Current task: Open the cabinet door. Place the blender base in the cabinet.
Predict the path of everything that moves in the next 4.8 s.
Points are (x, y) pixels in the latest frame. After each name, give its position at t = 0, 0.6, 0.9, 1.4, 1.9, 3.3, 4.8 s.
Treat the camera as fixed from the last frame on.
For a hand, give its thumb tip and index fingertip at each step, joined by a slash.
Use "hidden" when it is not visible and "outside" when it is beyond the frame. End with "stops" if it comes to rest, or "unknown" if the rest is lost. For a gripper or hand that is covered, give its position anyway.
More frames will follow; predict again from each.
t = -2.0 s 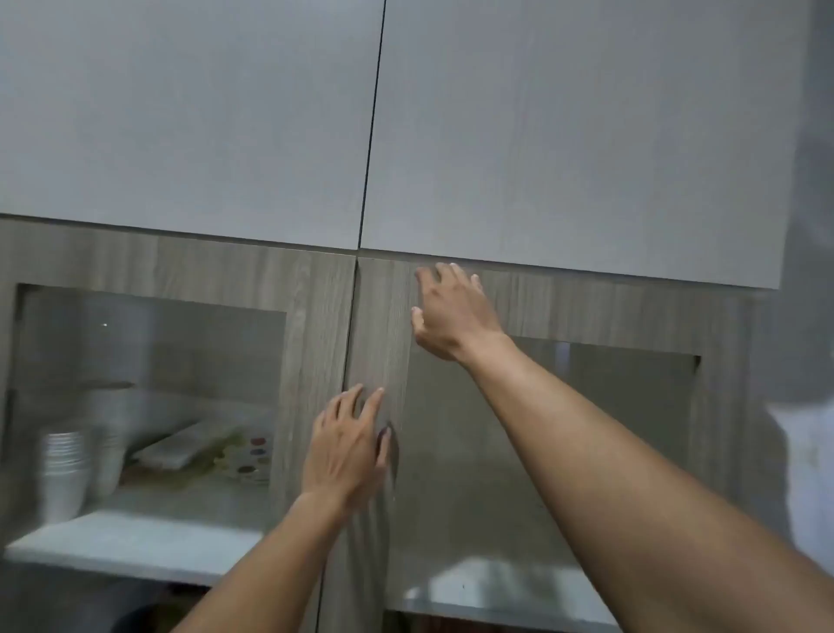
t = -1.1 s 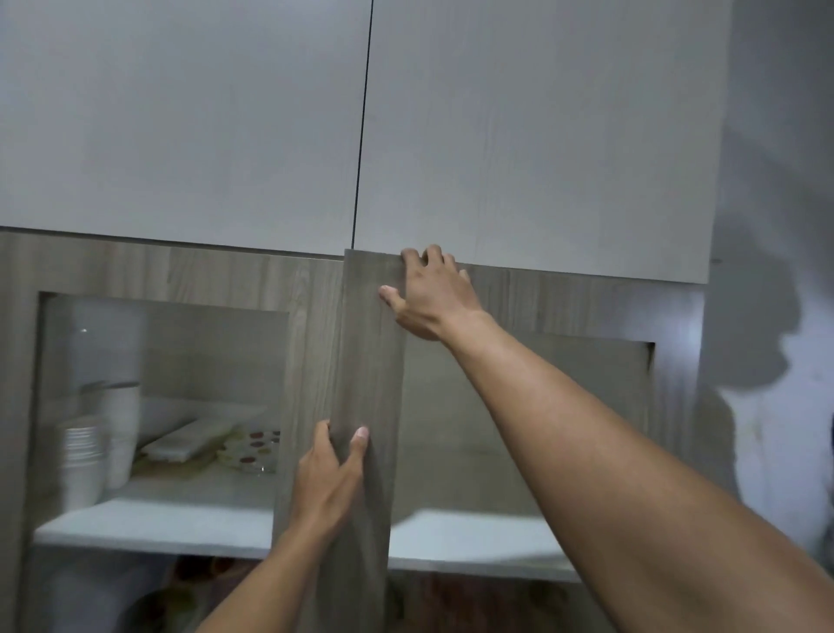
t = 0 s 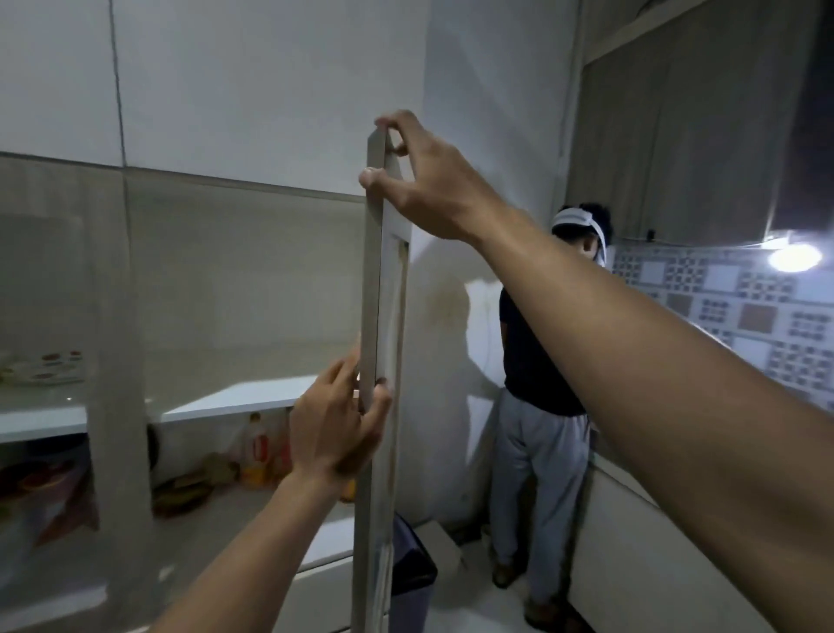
wood-framed glass cabinet door: (382, 457) (497, 457) (513, 443) (530, 437) (535, 431) hidden hidden
left hand: (380, 380)/(372, 358) (608, 386)/(559, 312) (642, 382)/(596, 311) (657, 381)/(615, 311) (559, 338)/(529, 309) outside outside
right hand: (366, 173)/(380, 132) (610, 226)/(603, 179) (657, 243)/(650, 191) (666, 258)/(667, 207) (593, 262)/(586, 217) outside outside

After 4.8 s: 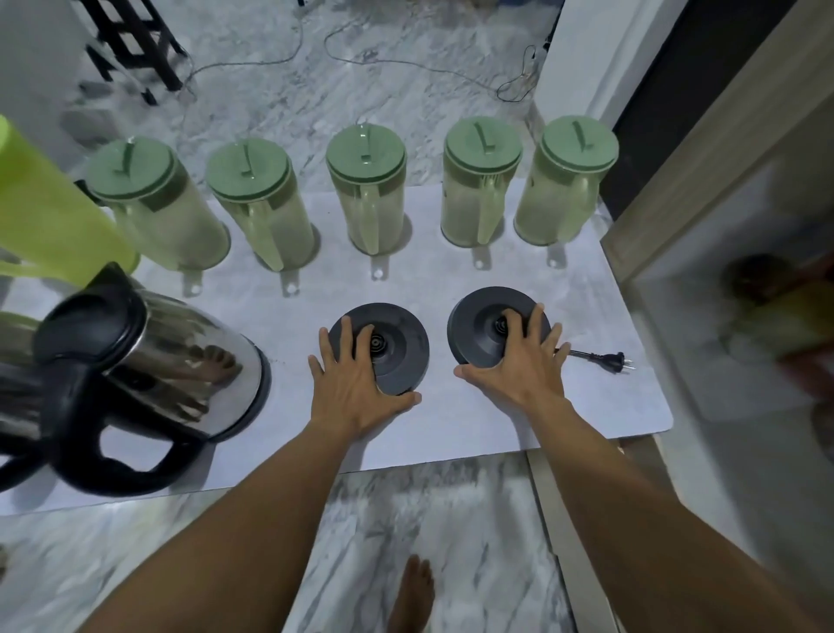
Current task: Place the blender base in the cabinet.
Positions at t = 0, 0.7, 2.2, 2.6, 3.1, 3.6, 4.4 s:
round black kettle base: (378, 347) (381, 346) (374, 347) (372, 333) (382, 343) (374, 346) (384, 274)
round black kettle base: (498, 328) (498, 332) (491, 332) (493, 333) (487, 336) (492, 335) (656, 335)
left hand: (422, 394)/(367, 324) (417, 395)/(373, 330) (412, 396)/(368, 332) (413, 389)/(368, 322) (420, 394)/(377, 328) (415, 398)/(368, 330) (428, 391)/(374, 237)
right hand: (456, 370)/(507, 315) (466, 379)/(506, 322) (464, 379)/(510, 302) (464, 386)/(513, 302) (460, 387)/(491, 322) (470, 386)/(503, 313) (572, 432)/(672, 344)

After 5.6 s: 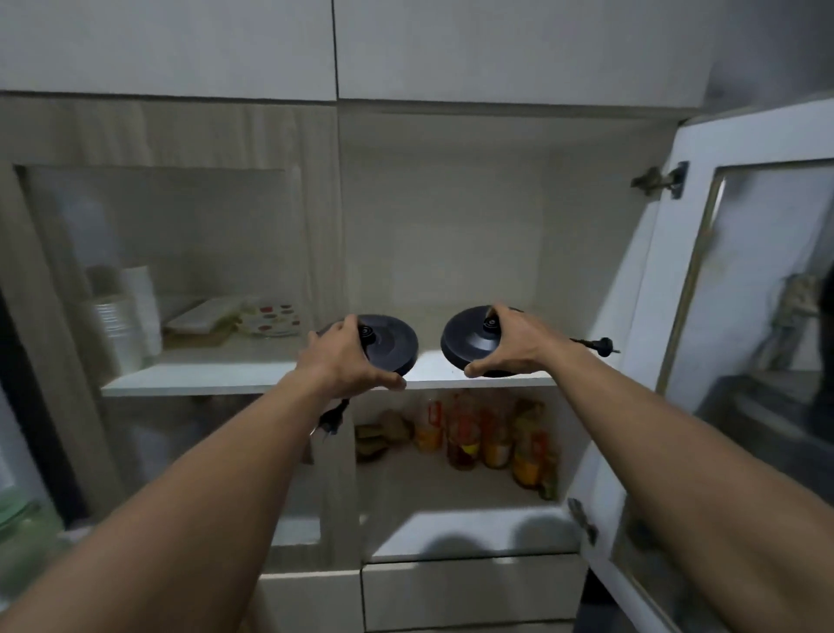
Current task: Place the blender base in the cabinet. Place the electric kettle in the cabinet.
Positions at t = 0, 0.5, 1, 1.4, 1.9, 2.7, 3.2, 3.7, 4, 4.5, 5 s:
round black kettle base: (370, 345) (436, 316) stops
round black kettle base: (487, 337) (517, 312) (505, 307) (496, 318) stops
left hand: (407, 381)/(361, 334) (471, 337)/(429, 307) (469, 330)/(437, 308) (469, 329)/(434, 313) (473, 318)/(432, 311) (474, 295)/(448, 279) (461, 288)/(429, 267) (282, 341)/(228, 318) (100, 485)/outside unknown
right hand: (461, 372)/(486, 323) (498, 332)/(516, 304) (489, 321)/(504, 298) (481, 328)/(497, 307) (481, 317)/(493, 313) (498, 295)/(516, 281) (475, 288)/(494, 267) (327, 329)/(337, 284) (182, 429)/(190, 355) outside unknown

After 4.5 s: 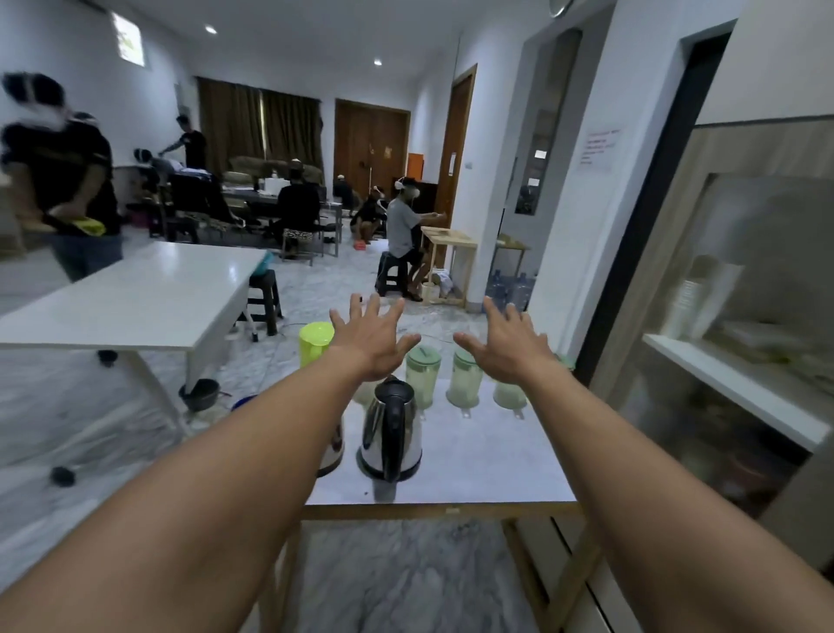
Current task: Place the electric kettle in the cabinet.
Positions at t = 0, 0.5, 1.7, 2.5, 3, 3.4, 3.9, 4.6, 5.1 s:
steel electric kettle with silver-rimmed lid: (328, 444) (328, 444) (309, 410) (332, 339) (417, 320) (590, 361) outside outside outside
steel electric kettle with black lid: (391, 431) (391, 431) (383, 417) (417, 362) (528, 372) (800, 499) outside outside outside
left hand: (418, 331)/(400, 294) (331, 369)/(316, 341) (315, 428)/(314, 437) (342, 341)/(334, 352) (434, 311)/(427, 323) (611, 339)/(598, 352) outside outside outside
right hand: (456, 332)/(488, 294) (370, 372)/(395, 347) (382, 431)/(386, 438) (422, 360)/(423, 371) (537, 360)/(542, 384) (829, 475)/outside outside outside outside

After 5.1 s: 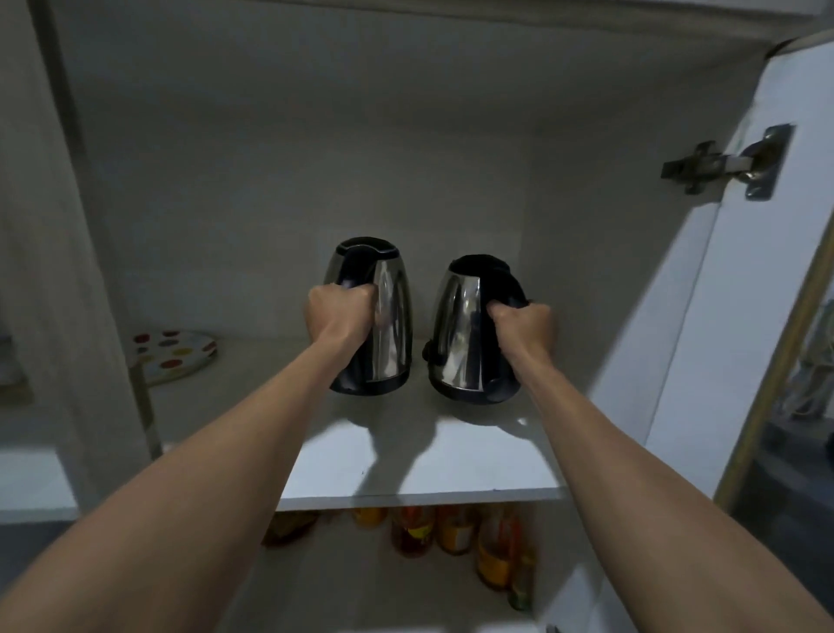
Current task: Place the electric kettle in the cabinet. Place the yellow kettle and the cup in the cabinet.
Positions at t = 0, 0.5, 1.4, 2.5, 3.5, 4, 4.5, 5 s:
steel electric kettle with black lid: (476, 329) (463, 300) (459, 306) (463, 307) (458, 312) stops
left hand: (371, 292)/(365, 307) (381, 277)/(375, 289) (394, 278)/(390, 291) (427, 282)/(401, 291) (276, 349)/(247, 313) unknown
right hand: (487, 303)/(492, 319) (475, 286)/(479, 298) (471, 289)/(476, 299) (481, 287)/(512, 275) (365, 342)/(400, 293) outside unknown

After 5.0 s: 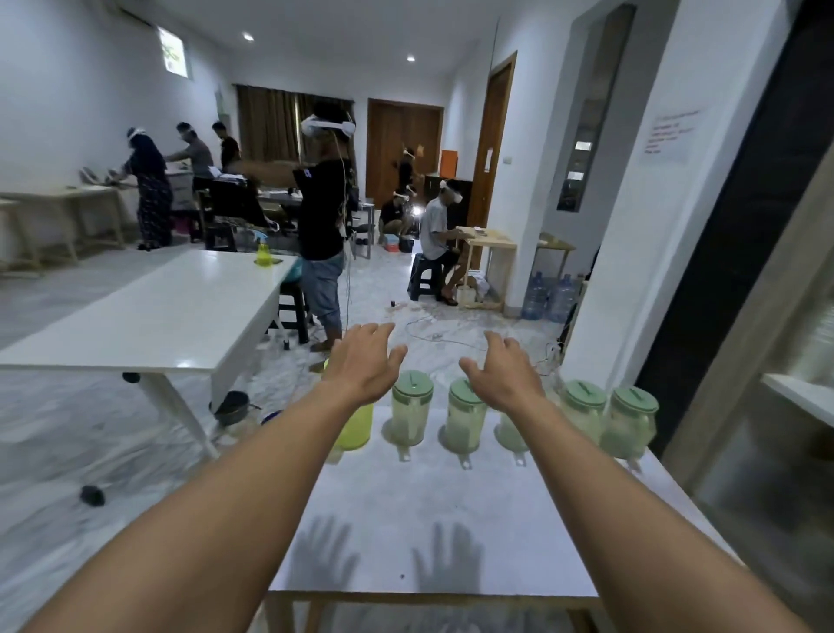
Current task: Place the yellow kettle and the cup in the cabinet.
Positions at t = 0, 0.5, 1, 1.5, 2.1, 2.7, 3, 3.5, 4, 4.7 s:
yellow plastic pitcher: (351, 418) (351, 418) (351, 418) (346, 390) (338, 344) (398, 293) (481, 299) (816, 422) outside outside
translucent pitcher with green lid: (410, 407) (410, 407) (410, 407) (403, 399) (403, 362) (504, 335) (636, 368) outside hidden hidden
left hand: (401, 341)/(387, 321) (353, 377)/(335, 357) (362, 394)/(350, 403) (346, 392)/(346, 406) (333, 337)/(329, 357) (394, 270)/(382, 286) (482, 265)/(462, 282) outside outside unknown
right hand: (463, 356)/(490, 333) (408, 393)/(426, 378) (400, 409)/(413, 407) (400, 404)/(403, 406) (404, 361)/(404, 368) (498, 318)/(494, 328) (632, 346)/(626, 364) outside unknown

